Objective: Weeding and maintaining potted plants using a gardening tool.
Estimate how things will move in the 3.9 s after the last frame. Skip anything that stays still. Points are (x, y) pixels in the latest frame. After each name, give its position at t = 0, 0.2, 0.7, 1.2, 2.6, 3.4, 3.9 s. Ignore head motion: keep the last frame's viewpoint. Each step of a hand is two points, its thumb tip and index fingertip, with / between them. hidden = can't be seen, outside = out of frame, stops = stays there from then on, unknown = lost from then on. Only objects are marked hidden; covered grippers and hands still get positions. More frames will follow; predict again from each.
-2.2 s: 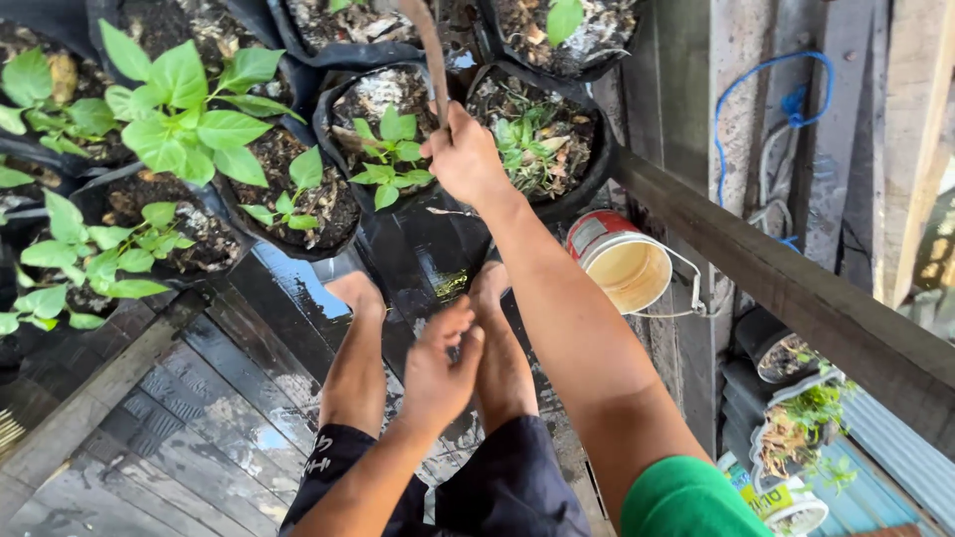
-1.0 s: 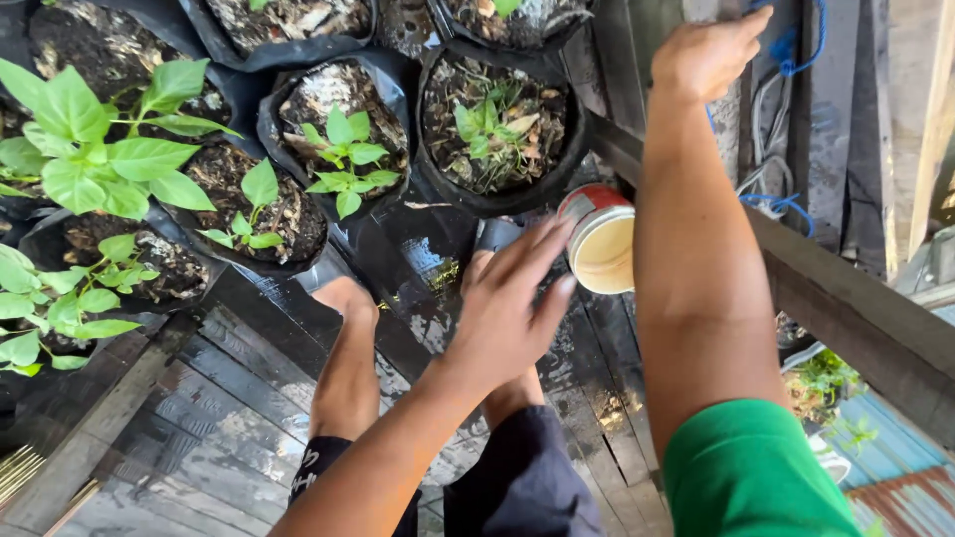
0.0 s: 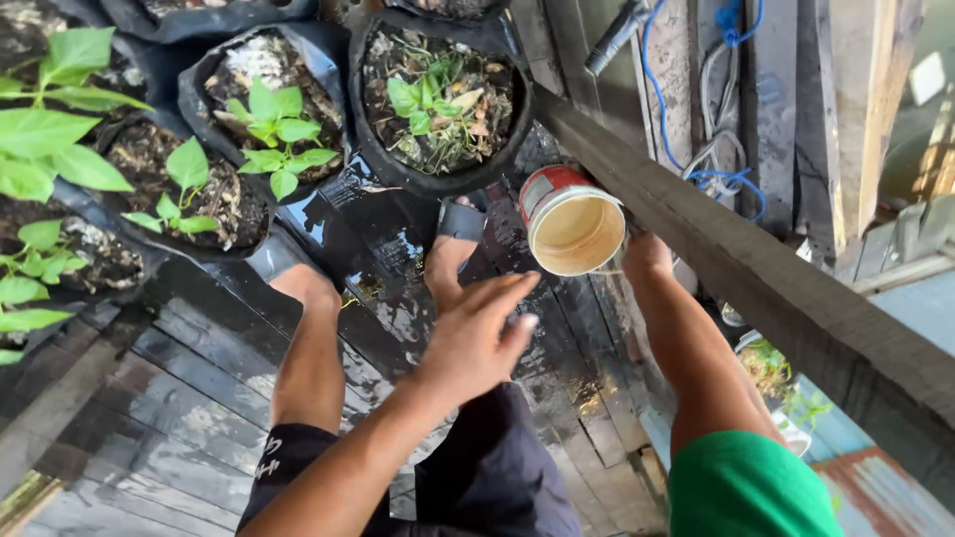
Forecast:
red and white plastic bucket: (571, 222) (572, 225) (497, 339) (205, 448) outside (20, 145) outside
left hand: (531, 319)/(531, 275) (597, 342)/(606, 295) (482, 404)/(478, 364) (410, 373)/(372, 339) (263, 170)/(262, 153) (287, 143)/(305, 151) (273, 169)/(285, 172)
right hand: (628, 261)/(631, 255) (620, 278)/(623, 267) (565, 358)/(571, 337) (417, 486)/(418, 465) (343, 191)/(257, 146) (362, 136)/(324, 134) (341, 160)/(304, 159)

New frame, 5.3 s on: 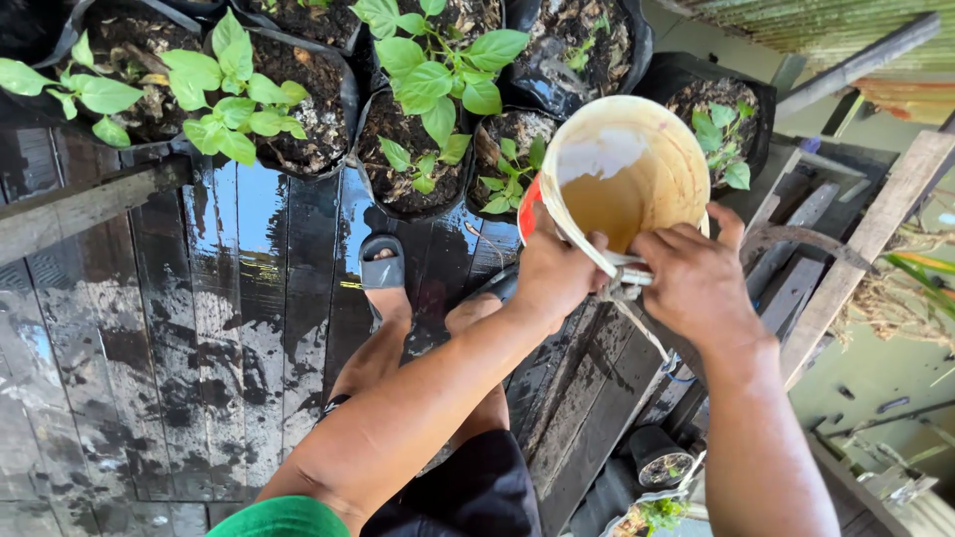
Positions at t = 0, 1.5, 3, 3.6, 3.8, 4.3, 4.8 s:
red and white plastic bucket: (619, 182) (572, 341) stops
left hand: (601, 235)/(577, 206) (571, 464)/(598, 426) outside/(175, 532) outside outside outside outside/(493, 522)
right hand: (645, 270)/(645, 259) (571, 386)/(584, 384) (273, 527)/(273, 499) outside outside outside outside/(532, 520)

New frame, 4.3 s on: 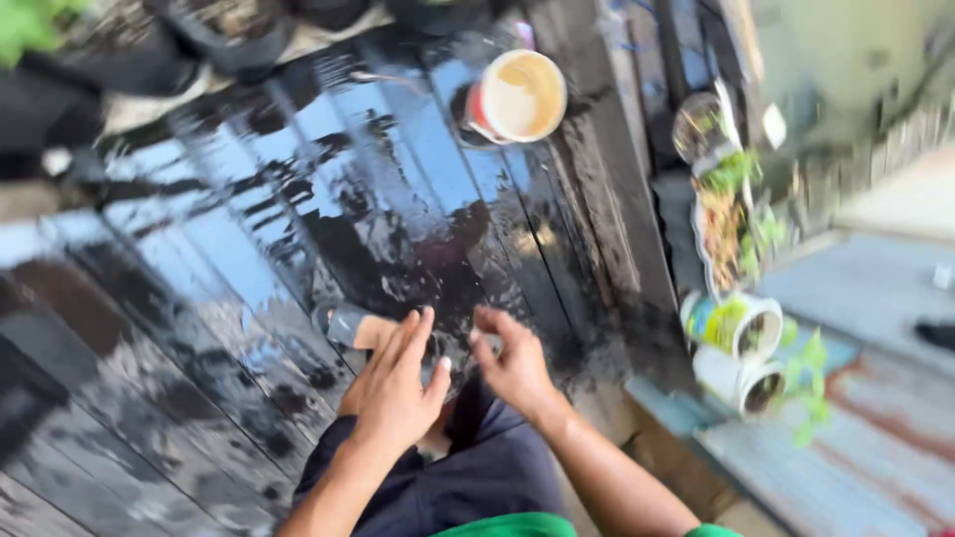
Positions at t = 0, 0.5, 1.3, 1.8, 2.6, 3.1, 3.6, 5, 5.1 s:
curved rusty sickle with black handle: hidden hidden outside outside (246, 387) (38, 493) outside outside outside
left hand: (444, 363)/(424, 309) (523, 225)/(507, 187) (674, 64)/(659, 7) (663, 134)/(637, 82) (303, 455)/(248, 449) (109, 513)/(52, 518) outside outside outside
right hand: (473, 336)/(476, 311) (565, 199)/(561, 189) outside outside (419, 360)/(407, 349) (256, 421)/(252, 401) (152, 409)/(149, 405) outside outside

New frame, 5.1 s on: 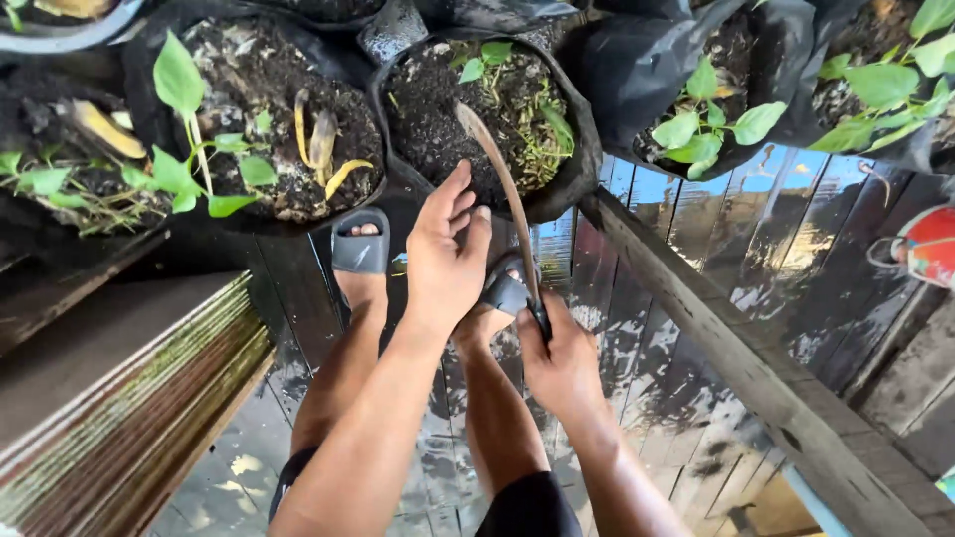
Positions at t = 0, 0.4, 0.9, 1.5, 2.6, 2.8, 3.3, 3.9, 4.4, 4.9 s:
curved rusty sickle with black handle: (515, 201) (501, 180) (493, 185) (505, 215) (606, 257) (601, 233) (602, 209) (575, 200) (578, 190) (592, 218)
small green leafy sprig: (557, 127) (557, 127) (557, 127) (557, 127) (551, 114) (515, 96) (518, 124) (476, 110) (483, 114) (483, 113)
left hand: (485, 212)/(464, 165) (486, 237)/(476, 204) (491, 274)/(483, 244) (479, 251)/(451, 214) (534, 133)/(527, 129) (501, 120)/(491, 122) (487, 142)/(488, 136) (485, 134)/(484, 130) (493, 143)/(492, 138) (494, 137)/(492, 134)
right hand: (524, 310)/(532, 292) (545, 291)/(557, 274) (529, 285)/(540, 272) (553, 300)/(561, 282) (583, 352)/(580, 337) (586, 326)/(583, 310) (579, 302)/(576, 287) (583, 286)/(579, 285) (579, 279)/(579, 273) (598, 314)/(600, 307)

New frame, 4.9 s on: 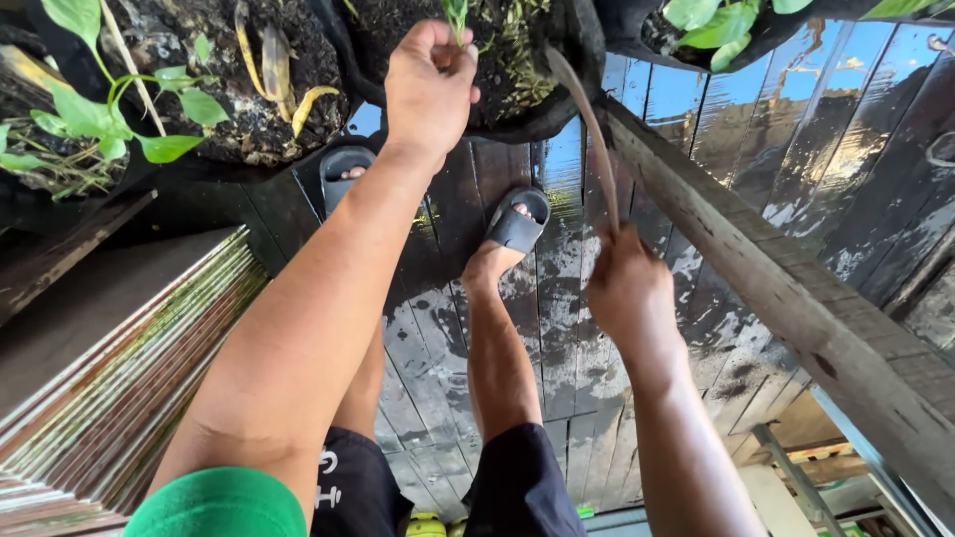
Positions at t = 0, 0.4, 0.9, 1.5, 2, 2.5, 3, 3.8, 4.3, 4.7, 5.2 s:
curved rusty sickle with black handle: (595, 134) (522, 165) (605, 156) (650, 127) (466, 45) (529, 61) (445, 64) (611, 63) (674, 169) (622, 128) (543, 43)
small green leafy sprig: (455, 15) (476, 12) (503, 9) (503, 24) (531, 87) (515, 94) (517, 88) (482, 26) (550, 58) stops
left hand: (472, 46)/(470, 41) (497, 23)/(487, 17) (492, 41)/(483, 32) (493, 76)/(487, 71) (494, 116)/(490, 105) (490, 115)/(490, 101) (487, 120)/(484, 105) (472, 71)/(469, 62) (470, 8)/(458, 7) (470, 30)/(458, 17) (466, 49)/(459, 13)
right hand: (606, 245)/(608, 237) (530, 281)/(527, 266) (593, 261)/(585, 253) (631, 253)/(625, 244) (520, 151)/(537, 154) (576, 183)/(590, 177) (532, 180)/(541, 164) (610, 188)/(619, 197) (626, 297)/(620, 289) (607, 250)/(609, 238) (572, 130)/(584, 136)

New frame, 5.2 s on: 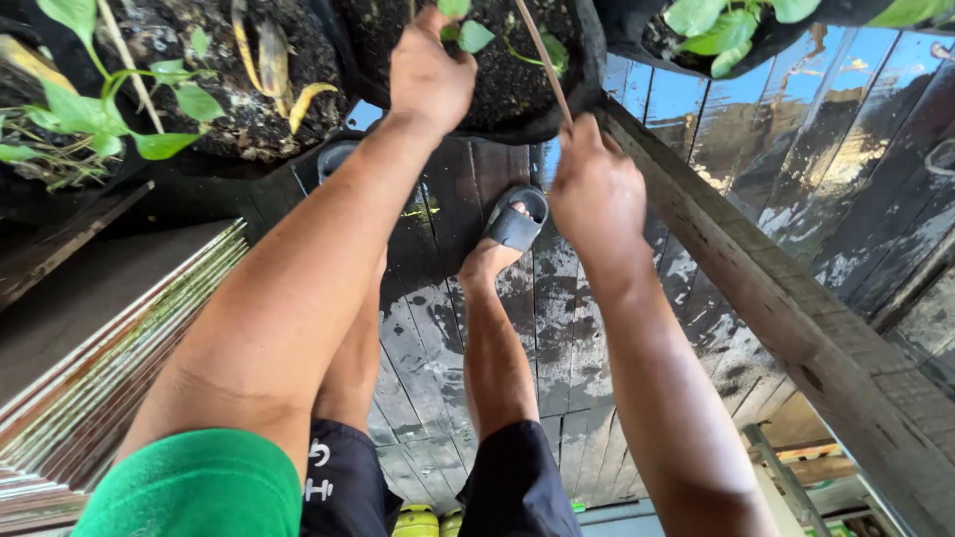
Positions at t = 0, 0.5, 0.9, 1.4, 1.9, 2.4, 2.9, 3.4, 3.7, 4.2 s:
curved rusty sickle with black handle: (540, 48) (560, 37) (567, 60) (598, 84) (609, 69) (585, 48) (555, 60) (643, 113) (644, 185) (571, 134)
small green leafy sprig: (549, 55) (549, 55) (549, 55) (549, 55) (549, 55) (549, 55) (549, 55) (549, 55) (553, 57) (485, 48)
left hand: (464, 50)/(458, 13) (469, 56)/(457, 24) (466, 57)/(463, 6) (460, 45)/(448, 45) (469, 63)/(462, 29) (466, 88)/(469, 23) (461, 82)/(462, 22) (502, 91)/(503, 29) (522, 51)/(519, 50) (480, 40)/(476, 40)
right hand: (567, 135)/(579, 142) (557, 123)/(568, 133) (582, 160)/(586, 171) (594, 176)/(601, 185) (602, 166)/(606, 173) (577, 126)/(593, 137) (578, 152)/(591, 160) (617, 229)/(615, 217) (598, 312)/(595, 299) (550, 253)/(556, 225)

